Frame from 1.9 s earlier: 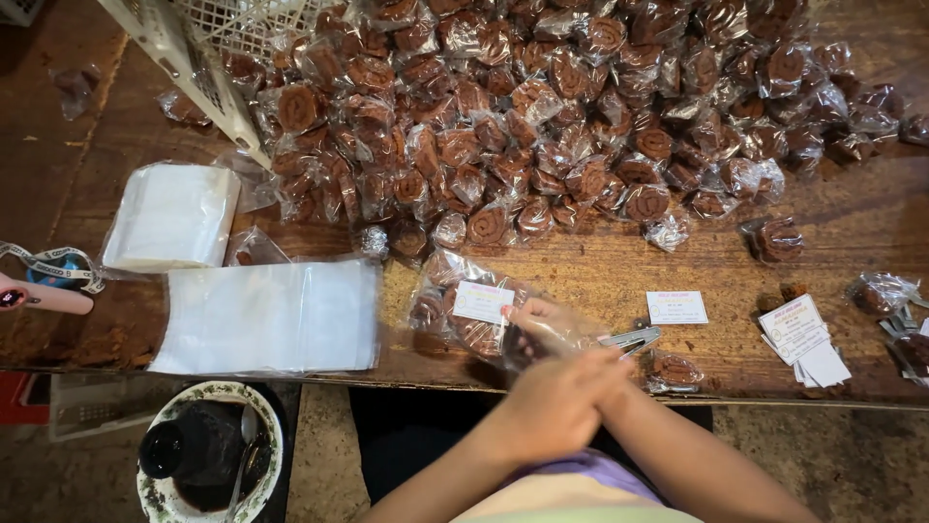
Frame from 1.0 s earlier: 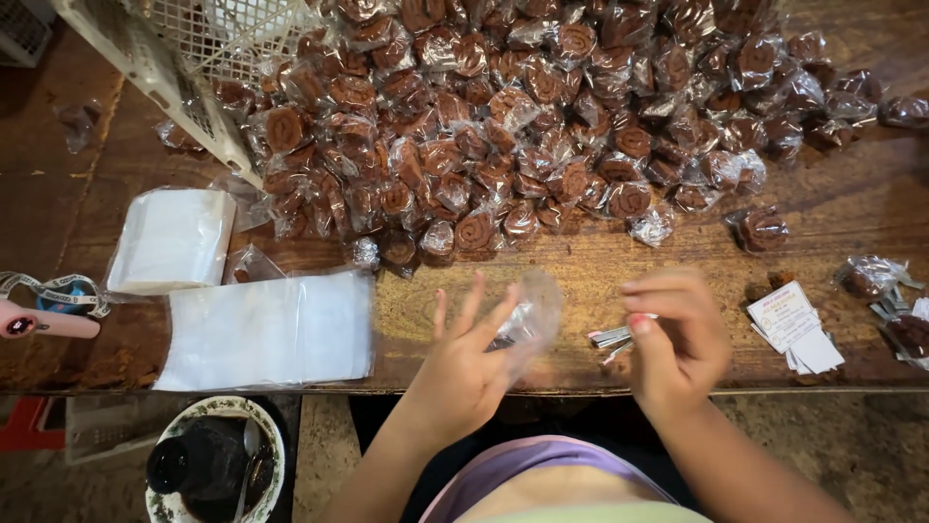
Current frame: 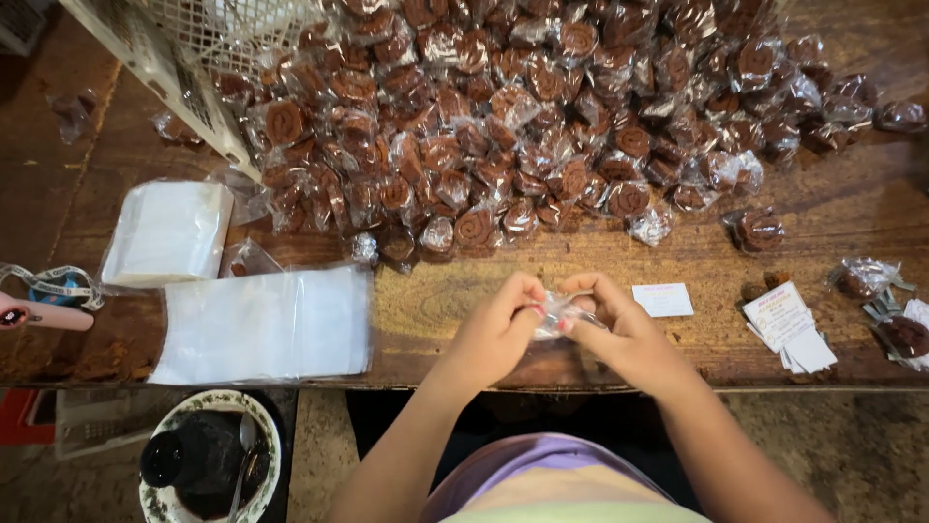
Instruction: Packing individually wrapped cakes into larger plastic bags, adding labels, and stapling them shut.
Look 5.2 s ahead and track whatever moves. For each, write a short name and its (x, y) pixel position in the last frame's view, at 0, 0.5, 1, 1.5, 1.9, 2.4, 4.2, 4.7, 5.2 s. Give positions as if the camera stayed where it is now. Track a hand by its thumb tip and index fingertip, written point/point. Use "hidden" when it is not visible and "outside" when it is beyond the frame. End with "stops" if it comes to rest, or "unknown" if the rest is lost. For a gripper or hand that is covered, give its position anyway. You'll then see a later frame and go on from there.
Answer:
clear plastic bag of cakes: (549, 331) (537, 342) (522, 334) (562, 322) (569, 323) (577, 334) hidden hidden hidden
small metal stapler: (610, 332) (605, 329) (601, 327) (647, 293) (603, 324) (623, 319) stops
clear plastic bag: hidden hidden hidden hidden hidden hidden (267, 328) (272, 330) (395, 297)
wrapped chocolate roll cake: (756, 230) (756, 230) (756, 230) (756, 230) (756, 230) (756, 230) (756, 230) (710, 227) (672, 260)
left hand: (542, 328)/(548, 311) (524, 340)/(537, 336) (512, 348)/(501, 315) (554, 334)/(556, 325) (564, 325)/(562, 328) (578, 332)/(569, 339) (360, 331)/(326, 313) (373, 333)/(361, 338) (441, 338)/(414, 326)
right hand: (568, 320)/(553, 297) (563, 334)/(562, 342) (618, 343)/(622, 323) (675, 238)/(657, 256) (597, 327)/(592, 331) (641, 295)/(616, 297) unknown

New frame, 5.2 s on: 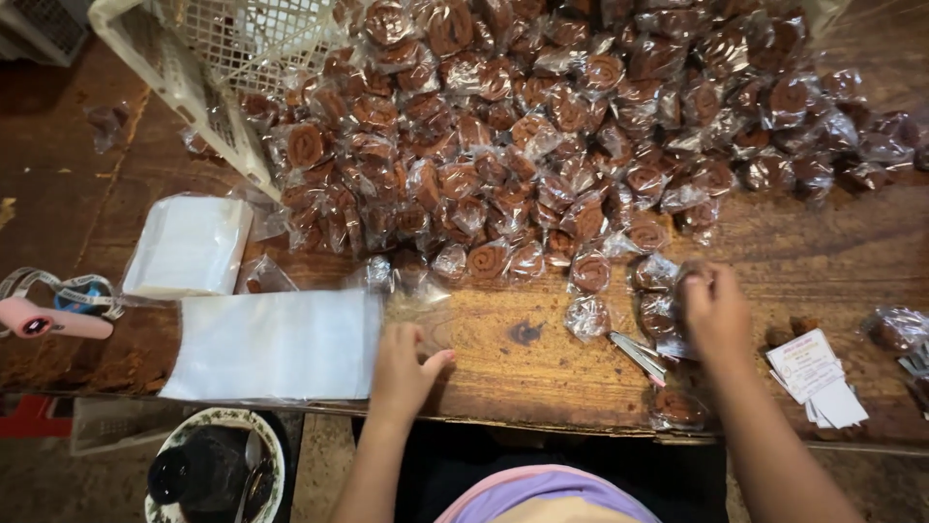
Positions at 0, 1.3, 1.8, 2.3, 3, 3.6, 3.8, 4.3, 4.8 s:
clear plastic bag: (406, 312) (502, 331) (483, 343) (485, 338) (482, 342) (462, 343) (462, 347) stops
wrapped chocolate roll cake: (694, 291) (724, 328) (724, 328) (724, 328) (724, 328) (724, 328) (724, 328) (723, 325) hidden
wrapped chocolate roll cake: (656, 275) (656, 271) (656, 271) (618, 296) (554, 359) hidden hidden hidden hidden
left hand: (451, 356)/(424, 343) (533, 396)/(546, 337) (543, 389)/(562, 334) (550, 389)/(562, 337) (568, 393)/(554, 313) (548, 349)/(553, 336) (544, 362)/(557, 328) (523, 351)/(533, 341) (526, 391)/(544, 379)
right hand: (673, 287)/(687, 267) (535, 356)/(530, 327) (645, 314)/(671, 295) (605, 313)/(617, 279) (554, 348)/(549, 318) (571, 352)/(559, 324) (549, 352)/(545, 348) (712, 345)/(738, 311) (628, 245)/(644, 236)

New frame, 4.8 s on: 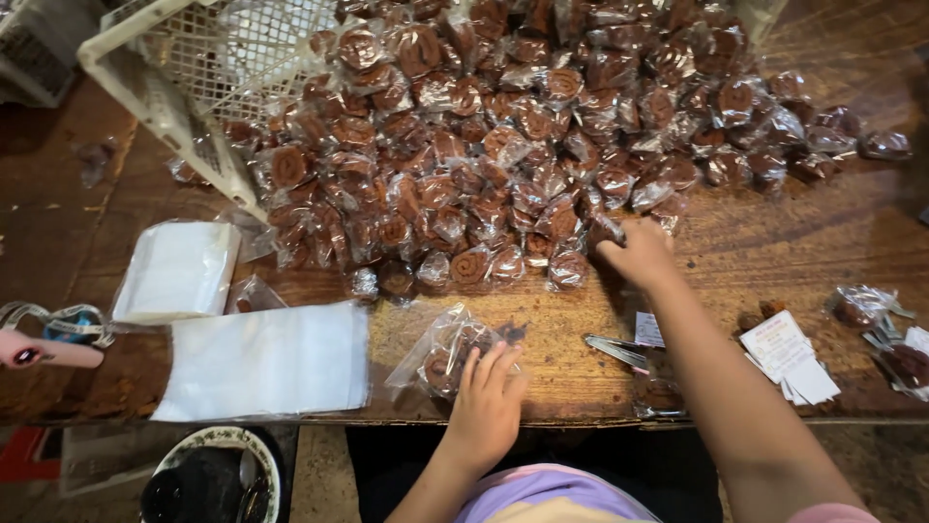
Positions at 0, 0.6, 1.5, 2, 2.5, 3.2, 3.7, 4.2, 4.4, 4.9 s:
clear plastic bag: (453, 356) (461, 360) (461, 342) (465, 350) (500, 358) (508, 363) (510, 355) (516, 356) (519, 356) (437, 338)
wrapped chocolate roll cake: (610, 232) (540, 405) (504, 360) (480, 355) hidden hidden hidden hidden hidden hidden
left hand: (512, 389)/(529, 376) (491, 402)/(517, 355) (500, 397)/(508, 373) (543, 449)/(558, 392) (452, 327)/(452, 306) (485, 335)/(485, 303) (499, 336)/(498, 300) (531, 359)/(503, 300) (529, 367)/(502, 301) (437, 357)/(416, 307)
right hand: (602, 245)/(617, 235) (544, 398)/(533, 378) (511, 371)/(508, 341) (491, 363)/(483, 336) (499, 364)/(488, 346) (490, 356)/(507, 323) (502, 369)/(508, 365) (548, 397)/(521, 366) (583, 409)/(555, 375) (578, 260)/(594, 276)

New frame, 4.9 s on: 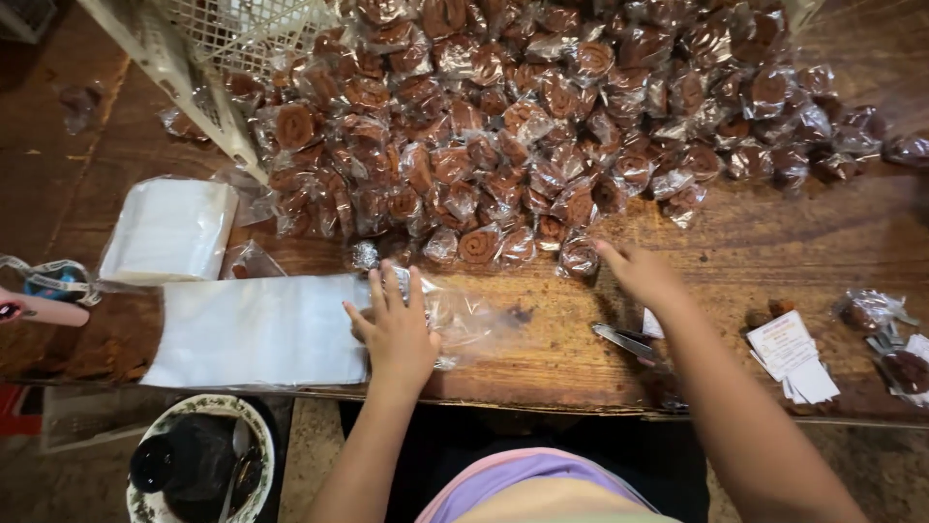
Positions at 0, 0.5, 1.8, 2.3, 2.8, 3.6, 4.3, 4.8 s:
clear plastic bag: (443, 320) (437, 322) (438, 332) (444, 333) (449, 338) (456, 341) (457, 329) (455, 328)
wrapped chocolate roll cake: (579, 257) (507, 270) (519, 360) hidden hidden hidden hidden hidden
wrapped chocolate roll cake: hidden hidden (557, 248) (557, 248) (557, 248) (541, 229) (584, 263) hidden
left hand: (442, 339)/(423, 287) (506, 363)/(503, 364) (502, 392)/(512, 331) (479, 357)/(484, 331) (455, 349)/(402, 286) (455, 345)/(401, 289) (548, 371)/(559, 367) (508, 358)/(530, 307)
right hand: (593, 249)/(606, 267) (512, 291)/(502, 271) (518, 343)/(509, 337) (458, 358)/(449, 331) (534, 371)/(502, 353) (544, 244)/(553, 224) (579, 287)/(578, 252) (520, 322)/(512, 302)

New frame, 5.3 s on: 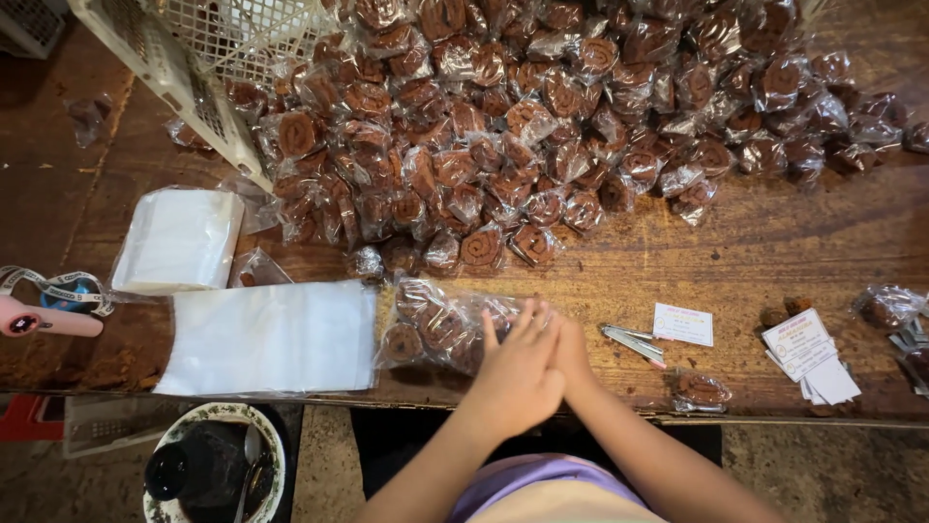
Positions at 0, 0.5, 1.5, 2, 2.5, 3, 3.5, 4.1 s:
white paper label: (682, 324) (682, 324) (682, 324) (672, 323) (587, 327) (671, 260) (669, 266) (681, 260)
white paper label: hidden hidden hidden hidden (587, 344) (607, 317) stops
left hand: (547, 371)/(555, 317) (546, 357)/(559, 300) (501, 359)/(500, 298) (514, 352)/(498, 294) (516, 384)/(500, 298) (554, 389)/(508, 300) (540, 355)/(552, 337) (536, 368)/(551, 339)
right hand: (528, 343)/(526, 319) (560, 301)/(538, 299) (514, 382)/(499, 366) (671, 328)/(673, 315) (616, 322)/(611, 323) (659, 310)/(661, 297) (666, 279)/(685, 260) (682, 276)/(693, 249)

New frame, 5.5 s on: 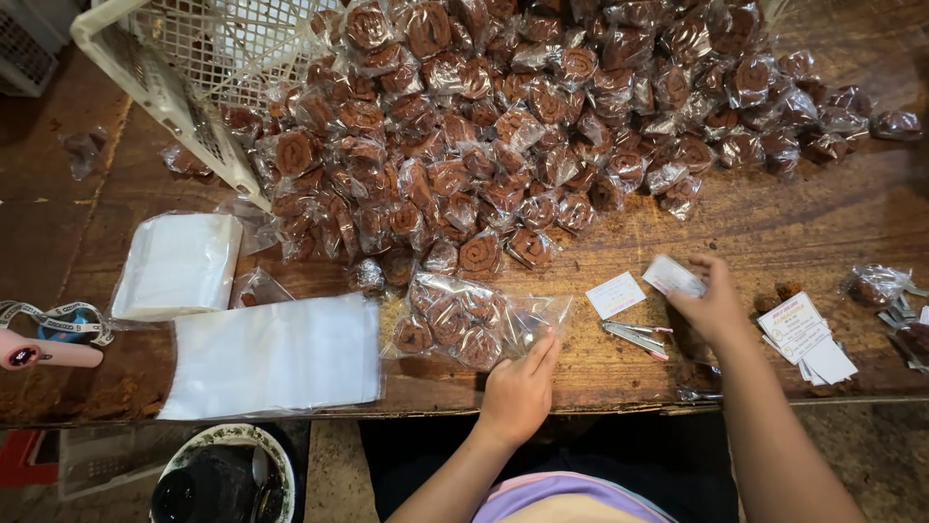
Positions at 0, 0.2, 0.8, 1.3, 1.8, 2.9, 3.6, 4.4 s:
clear plastic bag: (476, 323) (474, 325) (495, 343) (516, 351) (517, 353) (514, 349) (514, 345) (649, 409)
white paper label: (674, 278) (647, 331) (529, 357) (546, 362) (545, 360) (534, 357) (488, 328) hidden
left hand: (544, 367)/(559, 339) (545, 374)/(558, 336) (593, 404)/(603, 362) (530, 386)/(530, 322) (517, 399)/(528, 338) (517, 397)/(529, 336) (528, 401)/(548, 360) (612, 455)/(630, 436)
right hand: (668, 299)/(683, 271) (667, 322)/(660, 314) (617, 317)/(539, 338) (573, 366)/(567, 353) (569, 371)/(576, 358) (553, 373)/(546, 362) (563, 420)/(544, 405) (727, 255)/(717, 287)

